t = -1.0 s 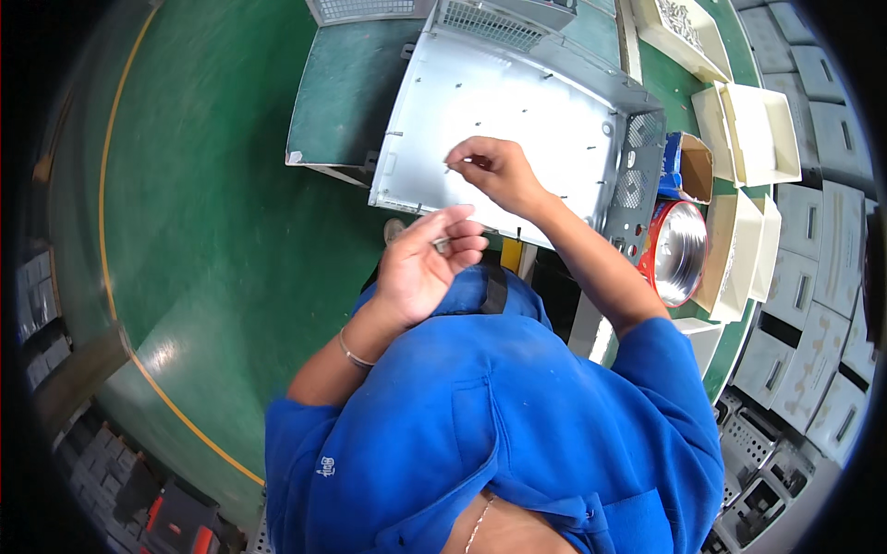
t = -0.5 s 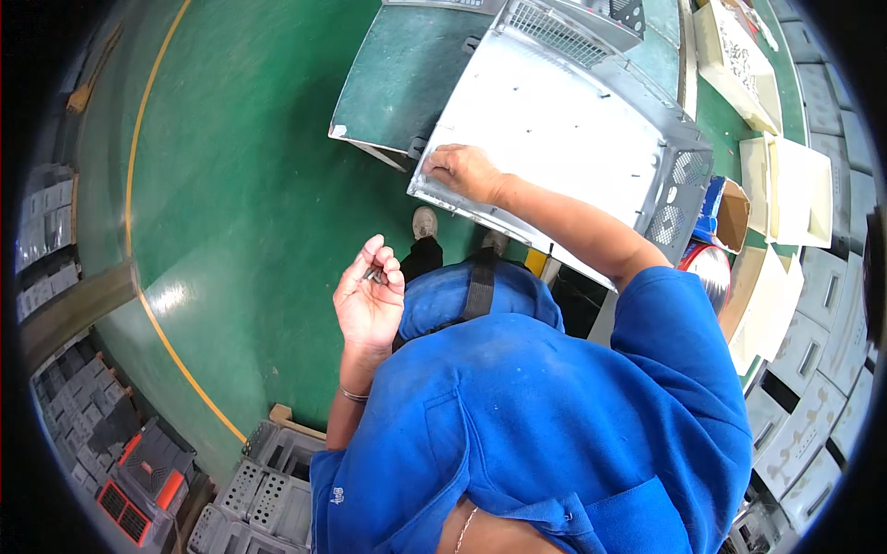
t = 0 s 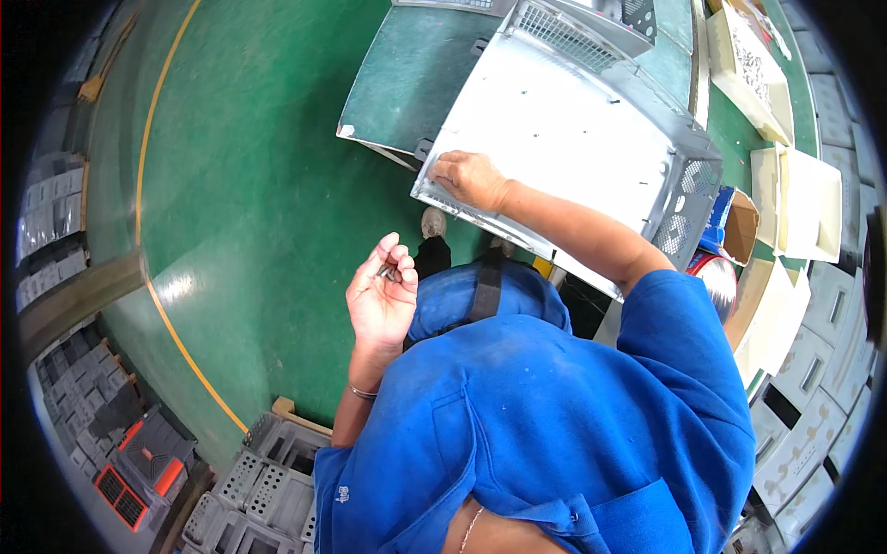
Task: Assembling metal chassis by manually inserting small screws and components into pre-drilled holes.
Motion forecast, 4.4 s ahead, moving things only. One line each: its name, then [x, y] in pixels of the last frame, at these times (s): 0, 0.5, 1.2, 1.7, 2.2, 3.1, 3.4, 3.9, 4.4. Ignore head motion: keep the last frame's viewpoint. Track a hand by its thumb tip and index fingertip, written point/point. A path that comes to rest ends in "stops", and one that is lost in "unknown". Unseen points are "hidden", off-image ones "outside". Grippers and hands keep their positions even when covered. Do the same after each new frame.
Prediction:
handful of small metal screws: [388, 271] [390, 270] [389, 269] [393, 269] [394, 255] [433, 226] [443, 236] [396, 250] hidden
small metal screw: hidden hidden hidden hidden hidden hidden [447, 232] [495, 209] [499, 211]
left hand: [375, 252]/[389, 237] [375, 250]/[388, 236] [375, 249]/[387, 235] [378, 249]/[392, 235] [374, 236]/[398, 219] [392, 198]/[452, 185] [397, 205]/[456, 192] [362, 233]/[396, 205] unknown
right hand: [441, 181]/[435, 179] [443, 187]/[435, 183] [445, 187]/[438, 182] [435, 190]/[440, 180] [437, 191]/[441, 182] [449, 223]/[445, 213] [456, 224]/[451, 218] [504, 205]/[498, 204] [503, 212]/[502, 209]

